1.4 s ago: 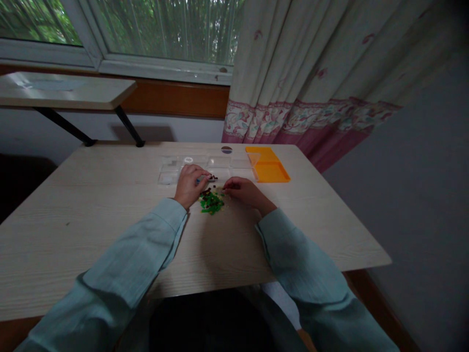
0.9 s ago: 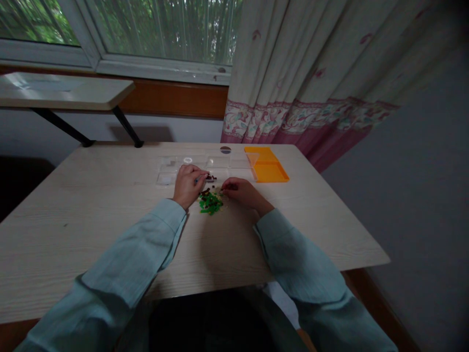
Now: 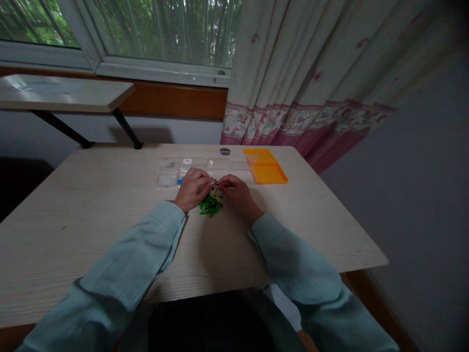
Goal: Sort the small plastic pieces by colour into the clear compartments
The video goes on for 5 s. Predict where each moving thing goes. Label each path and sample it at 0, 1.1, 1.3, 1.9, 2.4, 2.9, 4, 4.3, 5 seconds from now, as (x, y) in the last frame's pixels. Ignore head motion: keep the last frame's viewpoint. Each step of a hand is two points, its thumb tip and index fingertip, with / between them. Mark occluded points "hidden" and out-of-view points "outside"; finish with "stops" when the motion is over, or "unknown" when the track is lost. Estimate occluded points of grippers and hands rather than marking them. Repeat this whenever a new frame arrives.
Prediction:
left hand: (214, 184)/(215, 183) (210, 179)/(209, 177) (210, 179)/(209, 178) (209, 179)/(208, 178) (207, 180)/(207, 178) (216, 187)/(216, 181) (213, 183)/(215, 178) (209, 179)/(211, 174) (210, 180)/(212, 175)
right hand: (218, 186)/(219, 185) (218, 187)/(215, 186) (215, 190)/(211, 188) (214, 192)/(214, 191) (221, 181)/(222, 183) (220, 181)/(221, 182) (218, 182)/(216, 184) (206, 212)/(203, 198) (215, 217)/(213, 195)

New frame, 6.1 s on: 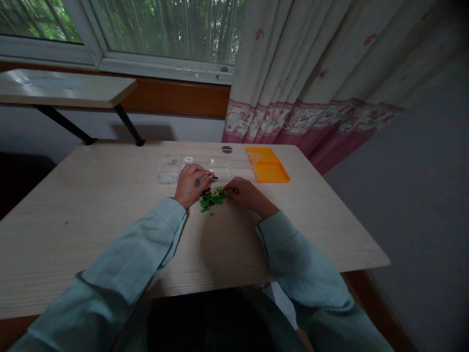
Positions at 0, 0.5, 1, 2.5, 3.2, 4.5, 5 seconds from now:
right hand: (229, 193)/(225, 191) (214, 209)/(209, 210) (229, 188)/(225, 190) (224, 189)/(221, 191) (225, 180)/(225, 182) (233, 190)/(231, 190) (232, 192)/(231, 192)

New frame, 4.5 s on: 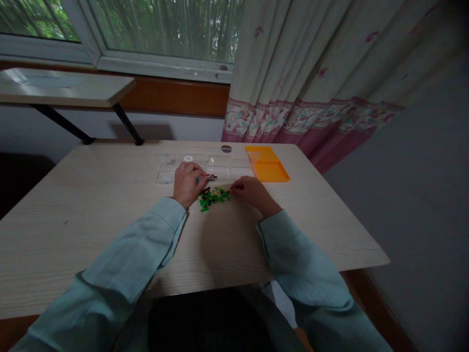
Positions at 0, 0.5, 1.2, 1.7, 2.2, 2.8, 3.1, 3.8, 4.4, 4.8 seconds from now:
small dark brown plastic piece: hidden (228, 191) (225, 185) (219, 183) (217, 180) hidden hidden hidden hidden hidden
left hand: (210, 177)/(207, 176) (207, 175)/(207, 173) (212, 179)/(215, 174) (217, 186)/(221, 180) (215, 182)/(215, 180) (213, 178)/(212, 177) (211, 177)/(211, 177) (210, 175)/(210, 177) (206, 175)/(208, 173) (209, 176)/(211, 172)
right hand: (232, 189)/(231, 190) (231, 191)/(230, 191) (228, 183)/(227, 185) (223, 184)/(220, 186) (225, 182)/(222, 184) (226, 190)/(225, 190) (228, 190)/(225, 189) (228, 191)/(226, 191) (227, 191)/(228, 191) (226, 187)/(226, 188)

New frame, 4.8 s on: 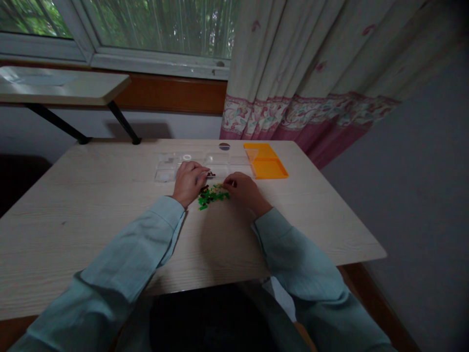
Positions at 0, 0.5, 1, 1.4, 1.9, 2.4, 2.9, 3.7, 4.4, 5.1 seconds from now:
small dark brown plastic piece: (223, 187) (218, 183) (216, 179) hidden hidden hidden hidden hidden hidden hidden
small dark brown plastic piece: hidden hidden hidden hidden hidden hidden (213, 195) (220, 178) (224, 175) (219, 179)
left hand: (208, 174)/(210, 170) (217, 186)/(218, 179) (216, 183)/(216, 179) (210, 175)/(210, 173) (210, 175)/(211, 174) (209, 175)/(212, 174) (209, 175)/(211, 173) (206, 174)/(208, 170) (200, 176)/(206, 174) (216, 183)/(217, 177)
right hand: (225, 185)/(225, 186) (220, 183)/(220, 186) (221, 181)/(218, 185) (217, 188)/(214, 188) (216, 199)/(211, 196) (217, 198)/(211, 196) (217, 195)/(214, 194) (226, 171)/(226, 174) (228, 171)/(226, 172) (221, 177)/(223, 180)

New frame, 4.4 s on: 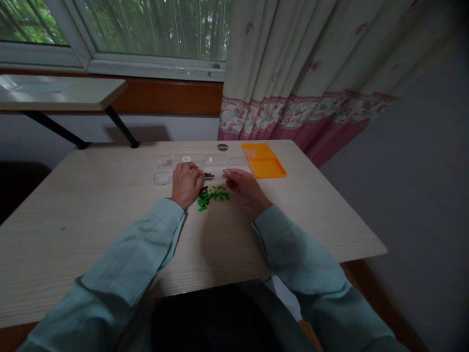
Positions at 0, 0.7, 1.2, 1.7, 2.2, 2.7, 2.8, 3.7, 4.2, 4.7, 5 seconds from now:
left hand: (199, 177)/(205, 175) (215, 184)/(216, 178) (213, 182)/(214, 179) (205, 173)/(204, 171) stops
right hand: (226, 172)/(225, 173) (220, 178)/(222, 181) (217, 179)/(217, 184) (211, 201)/(208, 199) (212, 200)/(205, 200) (214, 198)/(208, 199) (215, 197)/(208, 198) (215, 196)/(210, 196) (214, 198)/(209, 198) (217, 189)/(215, 190) (219, 186)/(217, 186)

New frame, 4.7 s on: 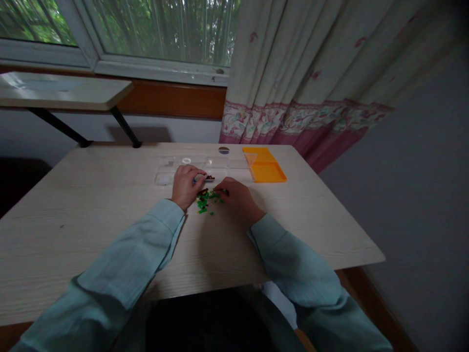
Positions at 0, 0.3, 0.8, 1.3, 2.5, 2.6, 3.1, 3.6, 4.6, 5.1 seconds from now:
small dark brown plastic piece: hidden hidden hidden hidden hidden hidden hidden (204, 193) (221, 177) (222, 177)
left hand: (206, 176)/(206, 174) (205, 177)/(208, 174) (193, 180)/(204, 172) (196, 174)/(201, 170) (214, 185)/(215, 181) (213, 183)/(214, 181) (207, 175)/(206, 174) stops
right hand: (217, 192)/(215, 192) (219, 189)/(217, 189) (221, 187)/(218, 188) (221, 183)/(220, 185) (219, 183)/(215, 184) (220, 182)/(216, 184) (210, 195)/(206, 191) (209, 197)/(204, 195) (224, 177)/(221, 177) (224, 177)/(221, 177)

